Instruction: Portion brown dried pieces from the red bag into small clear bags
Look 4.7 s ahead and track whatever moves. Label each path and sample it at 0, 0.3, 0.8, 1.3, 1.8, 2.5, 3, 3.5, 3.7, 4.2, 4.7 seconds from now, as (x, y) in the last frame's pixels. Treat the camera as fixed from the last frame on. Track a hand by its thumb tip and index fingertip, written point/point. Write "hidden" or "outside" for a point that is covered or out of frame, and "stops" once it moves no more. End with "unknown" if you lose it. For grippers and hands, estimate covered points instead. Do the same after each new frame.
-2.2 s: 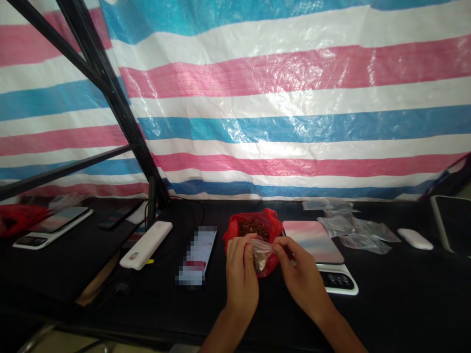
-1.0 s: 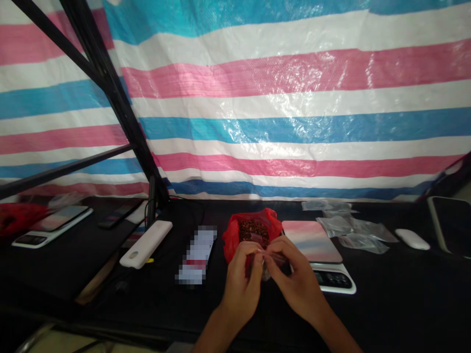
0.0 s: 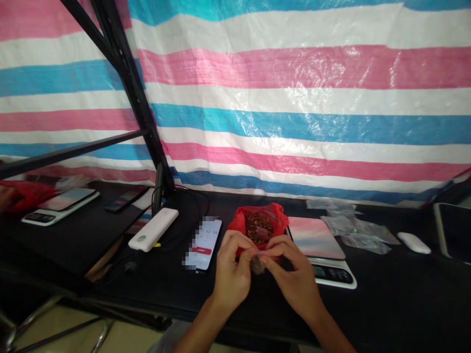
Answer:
small clear zip bag: (258, 264) (269, 263) (309, 211) hidden hidden (279, 207) stops
small clear zip bag: (318, 204) (318, 204) (312, 200) (307, 197) (306, 208) (232, 235) (237, 230) (225, 226) (227, 225) (236, 230) (240, 235)
red plastic bag of brown pieces: (258, 227) (258, 227) (258, 227) (258, 227) (258, 227) (258, 227) (261, 238) (256, 236) (257, 234) (263, 224) (263, 224)
small clear scoop cup: (262, 232) (262, 232) (262, 232) (262, 232) (262, 232) (263, 230) (267, 225) (254, 229) (257, 229) (254, 223) (248, 232)
left hand: (254, 244)/(254, 257) (264, 246)/(265, 259) (247, 256)/(260, 251) (249, 276)/(261, 277) (259, 266)/(264, 257) (239, 229)/(237, 232) (242, 231)/(241, 236) (236, 233)/(234, 233) (240, 229)/(238, 228) (237, 227)/(240, 224) (237, 233)/(242, 229)
right hand: (260, 255)/(264, 264) (270, 252)/(274, 263) (316, 198)/(318, 200) (299, 195)/(298, 197) (305, 214)/(303, 208) (261, 231)/(255, 224) (269, 225)/(263, 218) (256, 230)/(249, 224) (257, 230)/(250, 223) (259, 225)/(254, 216) (249, 236)/(241, 230)

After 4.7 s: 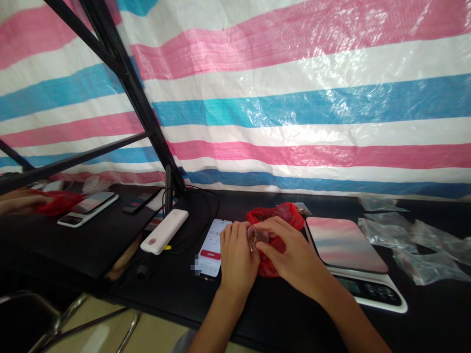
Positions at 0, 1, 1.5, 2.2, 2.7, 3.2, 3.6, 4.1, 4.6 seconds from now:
small clear zip bag: (252, 238) (253, 246) (256, 240) (255, 242) (257, 239) (248, 237) (239, 235) (236, 234) (229, 237)
red plastic bag of brown pieces: (274, 233) (274, 233) (274, 233) (274, 233) (274, 233) (267, 244) (271, 244) (273, 234) (269, 235)
small clear scoop cup: (260, 236) (258, 243) (259, 237) (260, 240) (262, 235) (286, 208) (287, 205) (298, 200) (272, 228)
left hand: (248, 236)/(253, 231) (242, 248)/(251, 221) (254, 244)/(255, 221) (263, 244)/(255, 216) (262, 242)/(260, 226) (253, 237)/(249, 231) (248, 231)/(245, 232) (245, 231)/(243, 233) (240, 230)/(238, 234)
right hand: (261, 242)/(252, 235) (259, 252)/(252, 245) (267, 241)/(249, 233) (269, 241)/(250, 228) (266, 237)/(252, 228) (285, 212)/(281, 201) (285, 209)/(284, 197) (301, 205)/(300, 194) (280, 231)/(265, 226)

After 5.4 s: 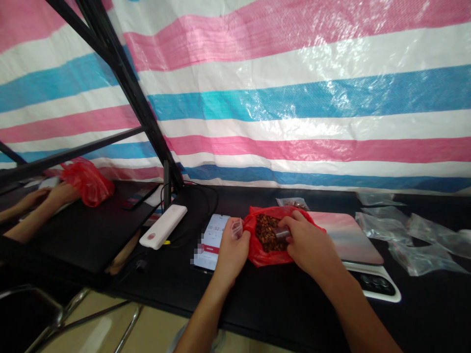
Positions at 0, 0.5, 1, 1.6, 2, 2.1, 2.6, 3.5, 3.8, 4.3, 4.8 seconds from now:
small clear zip bag: (237, 228) (237, 231) (237, 232) (244, 235) (247, 238) (246, 238) (245, 235) (247, 239) (259, 257) (252, 249) (243, 242)
small clear scoop cup: (283, 232) (273, 228) (268, 229) (257, 227) (252, 235) (253, 234) (251, 233) (275, 232) (281, 243) (282, 246) (267, 235)
left hand: (249, 229)/(246, 225) (247, 232)/(248, 228) (247, 232)/(248, 229) (250, 230)/(251, 234) (249, 241)/(253, 238) (250, 241)/(253, 237) (248, 237)/(250, 229) (253, 236)/(246, 237) (257, 249)/(255, 251) (254, 256)/(253, 250) (251, 245)/(249, 241)
right hand: (291, 240)/(279, 228) (281, 237)/(270, 224) (271, 236)/(262, 224) (265, 235)/(253, 221) (260, 241)/(245, 231) (261, 241)/(247, 232) (255, 238)/(246, 228) (285, 237)/(272, 227) (294, 250)/(276, 235) (292, 253)/(279, 243) (272, 241)/(260, 227)

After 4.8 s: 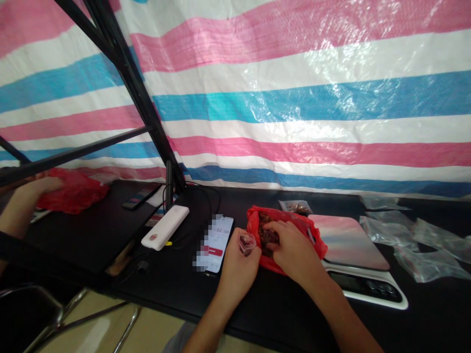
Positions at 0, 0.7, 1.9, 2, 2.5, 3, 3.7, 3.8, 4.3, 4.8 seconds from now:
small clear zip bag: (247, 244) (252, 242) (253, 239) (253, 239) (241, 234) (260, 225) (342, 240) (343, 239) (346, 239) (347, 238)
small clear scoop cup: (270, 237) (263, 236) (267, 228) (269, 227) (277, 244) stops
left hand: (254, 248)/(252, 243) (257, 242)/(255, 237) (260, 236)/(257, 233) (259, 235)/(257, 233) (246, 231)/(240, 222) (265, 235)/(252, 215) (266, 239)/(266, 228) (263, 238)/(261, 226) (259, 235)/(264, 228) (253, 237)/(261, 233)
right hand: (275, 244)/(263, 230) (272, 240)/(253, 230) (275, 230)/(257, 221) (277, 228)/(261, 218) (254, 243)/(244, 232) (282, 219)/(276, 225) (345, 215)/(337, 211) (347, 211)/(336, 206) (348, 213)/(339, 211) (344, 227)/(341, 220)

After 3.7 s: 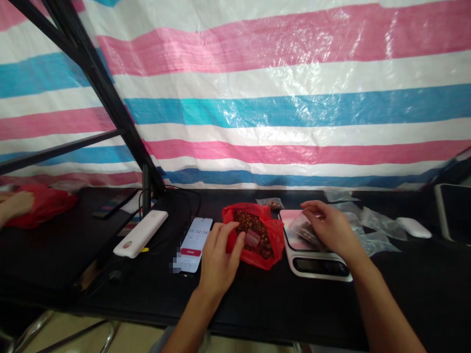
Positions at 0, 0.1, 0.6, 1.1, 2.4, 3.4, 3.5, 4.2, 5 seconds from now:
small clear zip bag: (305, 230) (305, 230) (308, 229) (308, 228) (252, 228) (306, 222) stops
left hand: (239, 235)/(239, 225) (236, 234)/(234, 223) (233, 232)/(237, 226) (226, 234)/(233, 230) (224, 238)/(234, 238) (229, 245)/(238, 246) (230, 245)/(239, 246) (251, 266)/(259, 279) (255, 268)/(264, 284)
right hand: (306, 208)/(302, 205) (308, 205)/(301, 201) (308, 206)/(303, 205) (306, 219)/(305, 213) (257, 226)/(244, 215) (303, 219)/(295, 211) (308, 220)/(296, 209) (354, 207)/(338, 204) (305, 218)/(305, 198)

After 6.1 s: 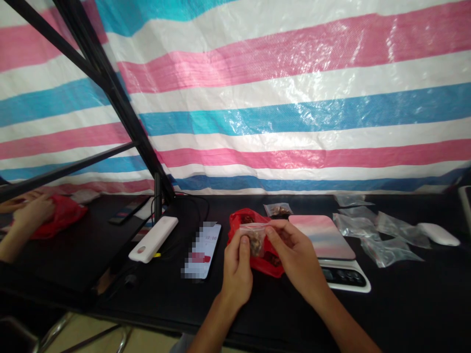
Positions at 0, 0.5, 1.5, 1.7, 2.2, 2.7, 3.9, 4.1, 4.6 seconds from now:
small clear zip bag: (255, 238) (254, 245) (248, 247) (248, 248) (254, 252) (276, 220) (303, 205) stops
small clear zip bag: (355, 227) (355, 227) (355, 227) (355, 227) (355, 227) (355, 227) (348, 212) (313, 232) (244, 246)
left hand: (247, 234)/(260, 235) (245, 232)/(253, 235) (239, 236)/(242, 237) (243, 238)/(246, 240) (247, 240)/(251, 247) (245, 243)/(251, 233) (248, 261)/(260, 258) (261, 259)/(270, 243) (242, 239)/(240, 225)
right hand: (266, 227)/(265, 228) (258, 233)/(257, 239) (250, 234)/(252, 239) (250, 236)/(249, 239) (253, 242)/(253, 246) (288, 209)/(288, 210) (361, 203)/(359, 195) (321, 215)/(322, 208) (258, 238)/(250, 229)

